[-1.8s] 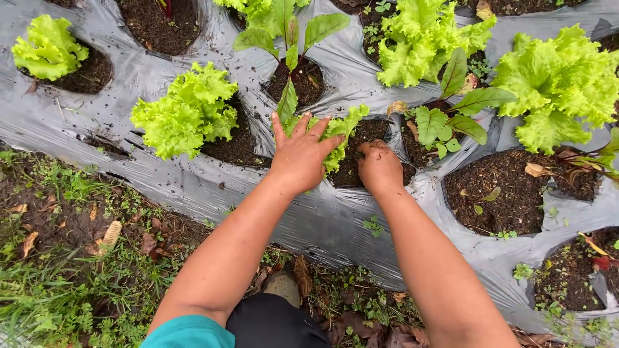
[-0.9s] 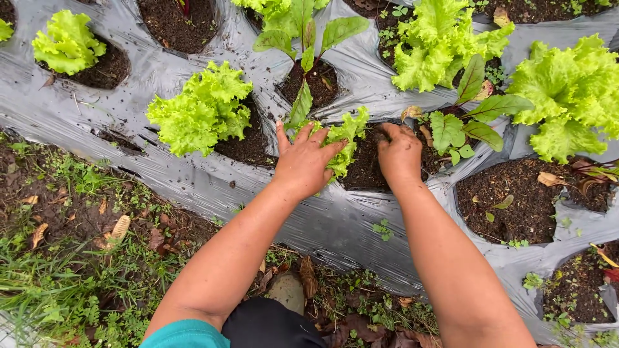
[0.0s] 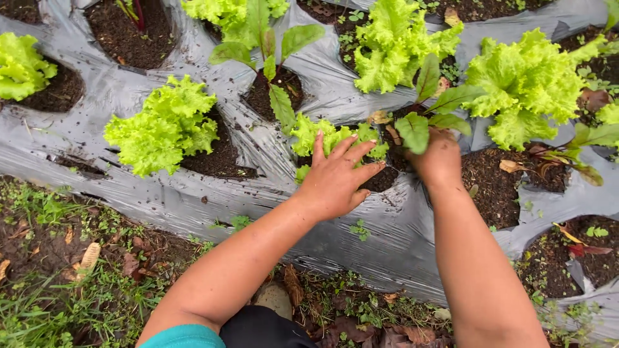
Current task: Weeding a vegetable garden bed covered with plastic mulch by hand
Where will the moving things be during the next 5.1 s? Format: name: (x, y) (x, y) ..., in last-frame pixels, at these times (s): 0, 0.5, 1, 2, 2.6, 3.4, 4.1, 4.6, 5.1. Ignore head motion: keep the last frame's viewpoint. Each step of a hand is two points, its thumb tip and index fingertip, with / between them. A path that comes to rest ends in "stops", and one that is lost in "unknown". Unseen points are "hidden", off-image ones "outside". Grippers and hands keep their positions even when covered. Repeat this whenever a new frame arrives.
bunch of pulled weeds with soil: (423, 145) (432, 136) hidden hidden hidden hidden hidden (457, 188) (429, 197)
left hand: (366, 191)/(378, 168) (374, 199)/(384, 177) (373, 198)/(382, 177) (373, 197)/(380, 176) (372, 197)/(380, 174) (391, 164)/(400, 132) (376, 139)/(387, 109) (376, 152)/(398, 99) (417, 122)/(425, 109)
right hand: (406, 151)/(422, 132) (435, 142)/(439, 133) (412, 139)/(426, 130) (422, 117)/(436, 122) (424, 125)/(442, 129) (424, 132)/(432, 127) (406, 142)/(415, 124) (448, 187)/(443, 176) (420, 203)/(420, 192)

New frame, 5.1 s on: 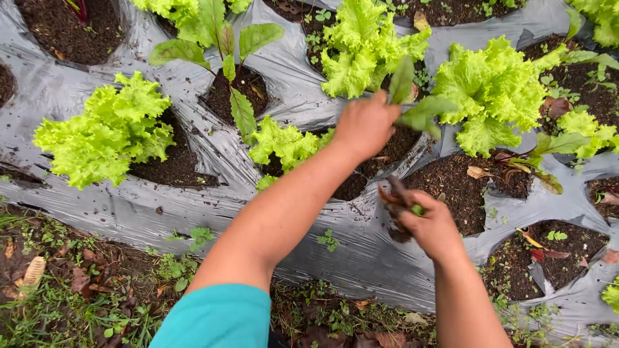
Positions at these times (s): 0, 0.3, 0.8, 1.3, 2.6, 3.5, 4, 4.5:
bunch of pulled weeds with soil: (401, 205) (370, 149) (389, 147) hidden hidden (461, 232) (536, 217) (498, 202)
left hand: (389, 128)/(397, 115) (402, 122)/(405, 109) (398, 119)/(397, 102) (401, 125)/(403, 114) (367, 141)/(370, 114) (393, 223)/(398, 193) (443, 265)/(449, 239) (443, 267)/(444, 239)
right hand: (392, 212)/(393, 200) (366, 152)/(370, 137) (382, 152)/(383, 140) (362, 152)/(366, 145) (386, 157)/(391, 158) (447, 252)/(447, 230) (528, 228)/(525, 210) (495, 208)/(493, 196)

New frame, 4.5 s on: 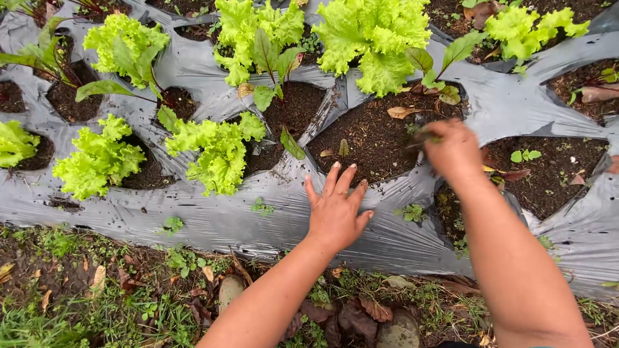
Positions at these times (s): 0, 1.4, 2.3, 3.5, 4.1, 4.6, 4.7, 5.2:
bunch of pulled weeds with soil: (427, 137) (387, 174) (420, 143) (540, 224) (582, 236) (597, 194) (599, 187) (610, 156)
small round-leaved green weed: (525, 156) (525, 156) (525, 156) (525, 156) (525, 156) (518, 156) (512, 155) hidden
left hand: (368, 214)/(363, 186) (377, 230)/(369, 193) (364, 239)/(355, 197) (423, 202)/(428, 199) (408, 278)/(405, 238) (446, 233)/(445, 184) (450, 229)/(440, 178) (451, 228)/(437, 175)
right hand: (426, 144)/(421, 132) (383, 181)/(387, 163) (414, 157)/(418, 142) (514, 228)/(523, 209) (578, 239)/(573, 217) (522, 160)/(516, 146) (510, 165)/(510, 149) (610, 161)/(617, 150)

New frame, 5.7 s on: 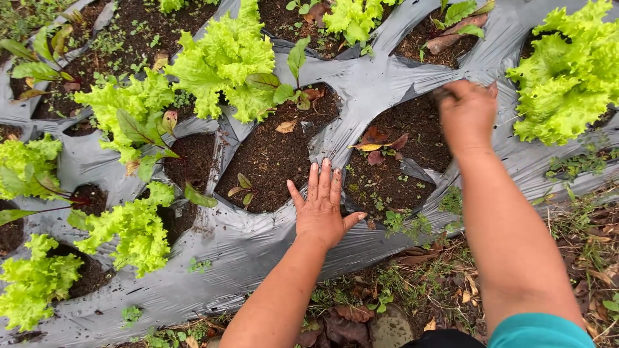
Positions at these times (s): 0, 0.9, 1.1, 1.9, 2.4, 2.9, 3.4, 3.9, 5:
bunch of pulled weeds with soil: (443, 97) (491, 92) (472, 91) (489, 83) (502, 77) (450, 86) (473, 120) (468, 121) (465, 115)
right hand: (444, 94)/(442, 92) (494, 92)/(494, 81) (475, 98)/(474, 81) (470, 99)/(464, 77) (496, 66)/(503, 65) (451, 91)/(450, 81) (471, 125)/(476, 112) (475, 128)/(472, 117) (470, 124)/(459, 110)

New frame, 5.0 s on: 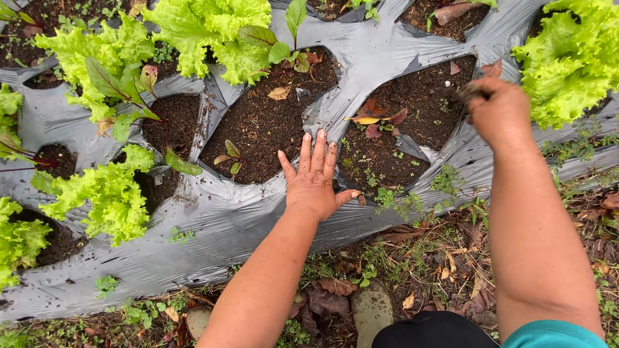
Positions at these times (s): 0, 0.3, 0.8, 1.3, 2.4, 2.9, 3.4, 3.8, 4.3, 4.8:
bunch of pulled weeds with soil: (469, 96) (443, 106) (484, 88) (418, 123) (362, 131) (386, 154) (364, 115) (366, 132) (392, 133) (399, 131)
cluster of brown and yellow dead leaves: (374, 118) (374, 118) (374, 118) (374, 118) (398, 90) stops
left hand: (358, 192)/(334, 144) (359, 193)/(334, 144) (358, 192)/(334, 142) (358, 193)/(334, 142) (346, 131)/(351, 119) (363, 123)/(353, 128) (329, 103)/(332, 101) (327, 134)/(327, 135) (346, 150)/(340, 148) (335, 143)/(332, 141)
right hand: (473, 105)/(464, 90) (448, 111)/(446, 92) (486, 93)/(479, 84) (420, 123)/(422, 116) (371, 142)/(363, 133) (388, 158)/(382, 150) (366, 126)/(365, 110) (375, 141)/(365, 135) (399, 141)/(392, 131) (408, 136)/(399, 128)

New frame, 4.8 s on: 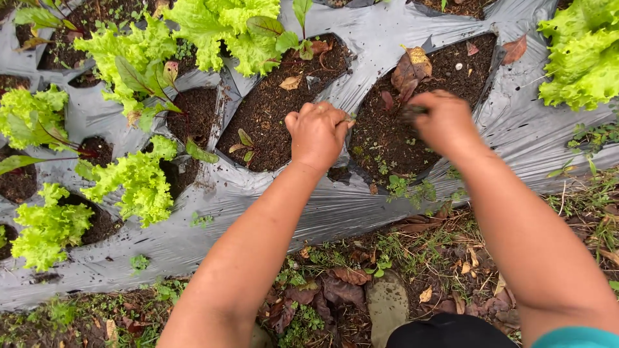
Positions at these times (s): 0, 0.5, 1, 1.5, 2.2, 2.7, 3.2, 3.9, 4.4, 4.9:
bunch of pulled weeds with soil: (413, 112) (409, 124) (404, 136) (389, 137) (370, 138) (378, 151) (452, 246) (408, 215) (413, 220) hidden
left hand: (346, 126)/(343, 124) (364, 156)/(364, 150) (355, 163)/(363, 148) (344, 158)/(347, 138) (337, 149)/(333, 134) (338, 105)/(333, 90) (332, 53)/(322, 45) (326, 49)/(331, 54) (372, 210)/(393, 204) (372, 192)/(380, 171)
right hand: (422, 117)/(413, 109) (385, 173)/(381, 157) (407, 135)/(401, 129) (391, 145)/(384, 140) (380, 143)/(375, 136) (386, 158)/(378, 149) (453, 255)/(451, 233) (410, 228)/(408, 206) (441, 239)/(434, 216) (443, 155)/(428, 141)

